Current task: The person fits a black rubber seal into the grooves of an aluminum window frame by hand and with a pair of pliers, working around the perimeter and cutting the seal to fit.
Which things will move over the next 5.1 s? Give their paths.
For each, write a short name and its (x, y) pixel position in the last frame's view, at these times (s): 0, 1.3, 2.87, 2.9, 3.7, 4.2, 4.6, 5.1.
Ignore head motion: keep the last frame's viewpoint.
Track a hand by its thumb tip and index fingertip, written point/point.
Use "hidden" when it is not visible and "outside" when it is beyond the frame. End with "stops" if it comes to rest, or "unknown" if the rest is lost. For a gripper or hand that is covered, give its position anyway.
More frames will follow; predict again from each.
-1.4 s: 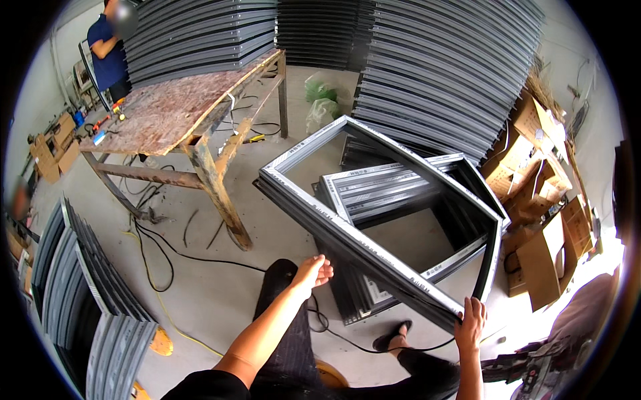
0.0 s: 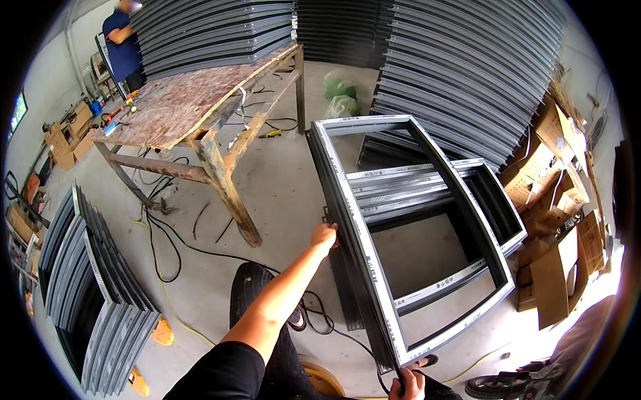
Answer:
aluminum window frame: (406, 230) (413, 220) (413, 233) (413, 232) (415, 238) (418, 242) stops
black rubber seal: (376, 355) (354, 318) (373, 358) (373, 358) (375, 359) (376, 361) stops
left hand: (336, 222)/(336, 232) (341, 217)/(340, 227) (348, 239)/(346, 247) (349, 240)/(347, 248) (357, 265)/(356, 274) (361, 281)/(361, 289) (361, 285)/(362, 293) (367, 302)/(366, 307)
right hand: (401, 382)/(406, 369) (405, 337)/(405, 329) (390, 377)/(383, 380) (392, 376)/(383, 382) (390, 372)/(379, 379) (381, 375)/(380, 378) (385, 380)/(388, 379) (383, 381)/(385, 379)

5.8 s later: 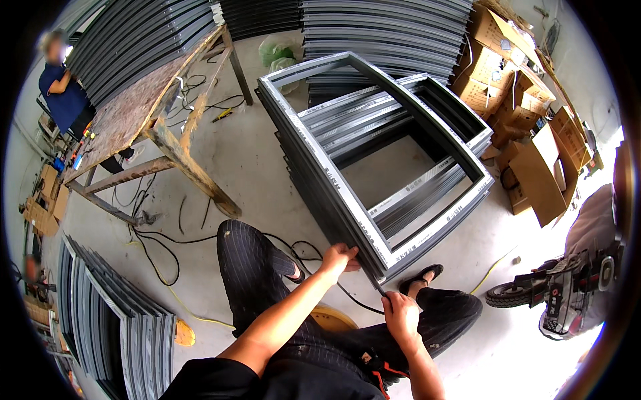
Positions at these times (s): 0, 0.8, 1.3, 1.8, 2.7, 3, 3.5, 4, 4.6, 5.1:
aluminum window frame: (373, 160) (374, 156) (375, 159) (372, 144) (386, 161) (381, 163) stops
black rubber seal: (377, 287) (379, 291) (359, 305) (301, 263) (309, 274) (309, 277) stops
orange-handled pliers: (379, 369) (379, 369) (379, 369) (379, 369) (379, 369) (373, 358) (384, 344) (357, 328) (331, 286) (331, 285)
left hand: (357, 249)/(355, 255) (356, 256)/(363, 266) (340, 264)/(344, 271) (296, 215)/(301, 223) (302, 256)/(310, 263) (307, 284)/(311, 288) (309, 277)/(314, 283) (309, 279)/(314, 284) (308, 279)/(308, 283) (306, 280)/(306, 281)
right hand: (385, 300)/(389, 298) (433, 244)/(438, 241) (419, 229)/(427, 236) (378, 224)/(383, 221) (381, 289)/(389, 277) (374, 361)/(377, 345) (382, 338)/(383, 332) (349, 328)/(346, 322) (329, 295)/(334, 287) (328, 293)/(333, 285)

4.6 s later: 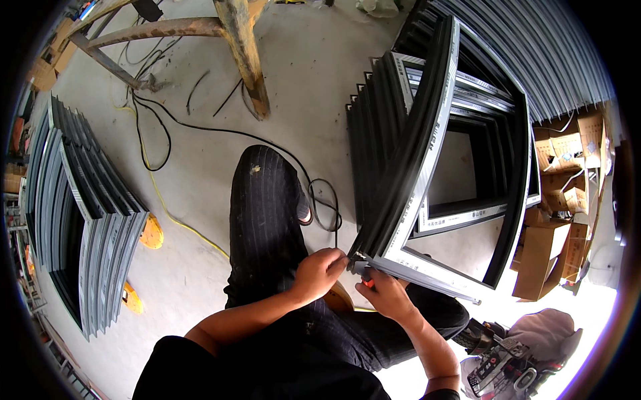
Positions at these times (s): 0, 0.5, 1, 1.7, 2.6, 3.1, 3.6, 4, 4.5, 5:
black rubber seal: (345, 258) (345, 257) (344, 256) (346, 254) (340, 266) (327, 258) (336, 261) (334, 259) (338, 264) (359, 260)
orange-handled pliers: (366, 276) (365, 274) (365, 273) (362, 364) (356, 357) (363, 357) stops
left hand: (346, 260)/(343, 262) (345, 260)/(342, 259) (344, 260)/(340, 260) (345, 262)/(348, 261) (347, 251)/(347, 250) (351, 233)/(350, 233) (353, 229)/(351, 232) (349, 227)/(345, 231) (349, 244)/(347, 245) (340, 246)/(345, 248)
right hand: (360, 286)/(366, 277) (359, 283)/(367, 275) (359, 280)/(368, 276) (356, 371)/(367, 356) (354, 357)/(366, 341) (317, 276)/(322, 264) (331, 280)/(325, 279) (333, 277)/(321, 280) (341, 277)/(328, 281) (372, 274)/(378, 269)

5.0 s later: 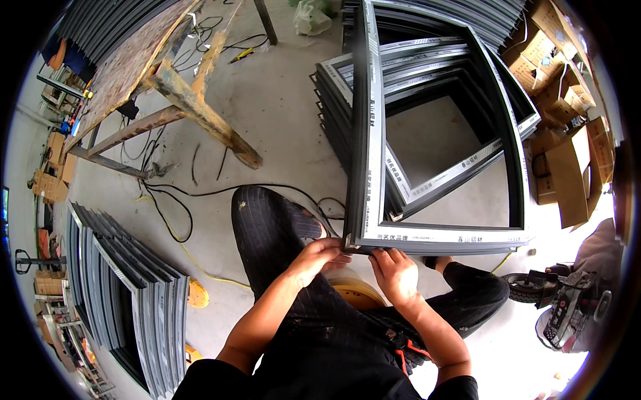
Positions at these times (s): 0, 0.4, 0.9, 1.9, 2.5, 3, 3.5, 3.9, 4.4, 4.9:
aluminum window frame: (437, 130) (436, 130) (437, 131) (440, 130) (441, 130) (449, 136) (442, 124) (423, 118) (413, 112) (418, 121)
black rubber seal: (359, 252) (359, 251) (357, 251) (356, 248) (363, 247) (436, 261) (412, 271) (366, 197) (381, 238) (414, 271)
left hand: (338, 246)/(346, 246) (347, 250)/(349, 250) (342, 251)/(344, 245) (344, 239)/(335, 237) (354, 246)/(355, 251) (353, 249)/(353, 252) (336, 236)/(339, 241) (285, 130)/(291, 137) (287, 125)/(295, 132) (294, 137)/(304, 145)
right hand: (374, 261)/(377, 254) (376, 259)/(376, 253) (375, 261)/(373, 254) (378, 261)/(374, 254) (377, 261)/(373, 252) (531, 264)/(534, 251) (487, 234)/(492, 235) (419, 211)/(426, 217) (427, 269)/(429, 255) (460, 295)/(464, 291)

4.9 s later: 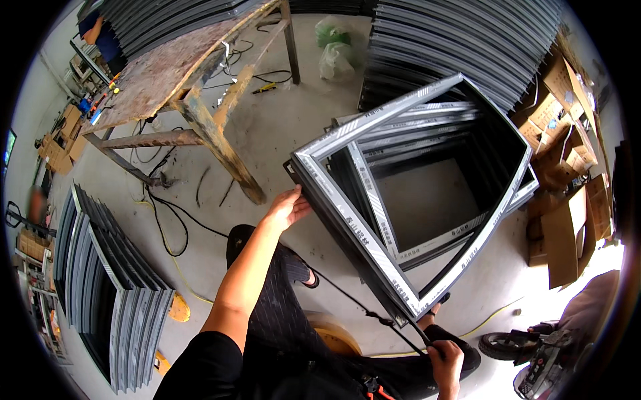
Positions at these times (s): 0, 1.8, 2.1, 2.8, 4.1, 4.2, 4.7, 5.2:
black rubber seal: (391, 324) (501, 251) (475, 284) (359, 298) (355, 334) (354, 333) (369, 339) (364, 348)
left hand: (299, 187)/(306, 195) (544, 250)/(552, 250) (467, 297)/(472, 291) (359, 312)/(370, 296) (352, 342)/(364, 341) (350, 341)/(362, 343) (327, 318)/(330, 342) (356, 323)/(368, 322)
right hand: (431, 350)/(435, 347) (456, 360)/(433, 356) (548, 342)/(560, 329) (360, 343)/(376, 326) (401, 346)/(405, 343) (400, 346)/(405, 343) (422, 349)/(424, 345) (409, 350)/(407, 344)

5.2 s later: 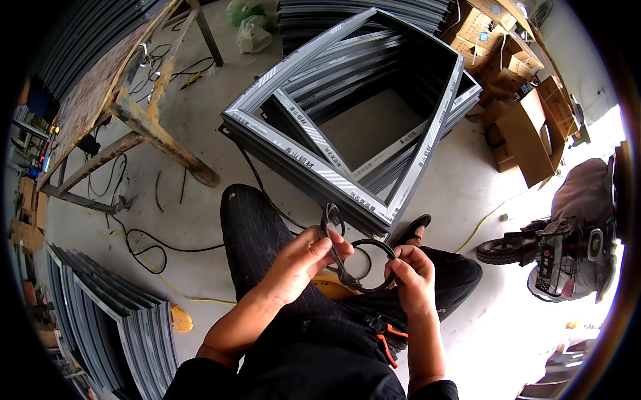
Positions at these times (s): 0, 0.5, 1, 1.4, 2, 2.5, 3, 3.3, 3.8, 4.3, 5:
black rubber seal: (349, 270) (358, 253) (357, 233) (353, 242) (380, 254) (385, 241) (402, 214) (402, 224) (392, 251) (375, 247) (358, 253)
left hand: (326, 240)/(339, 238) (349, 249)/(356, 238) (356, 231)/(366, 218) (320, 230)/(332, 220) (321, 232)/(327, 219) (394, 292)/(399, 283) (298, 219)/(308, 209) (367, 266)/(368, 256) (372, 270)/(376, 261) (362, 256)/(373, 256) (327, 244)/(328, 233)
right hand: (397, 260)/(393, 256) (389, 262)/(383, 253) (378, 269)/(380, 233) (367, 254)/(360, 257) (456, 259)/(451, 263) (415, 251)/(405, 236) (492, 270)/(486, 268) (482, 271)/(476, 271) (478, 267)/(465, 257) (408, 264)/(424, 249) (395, 271)/(402, 267)

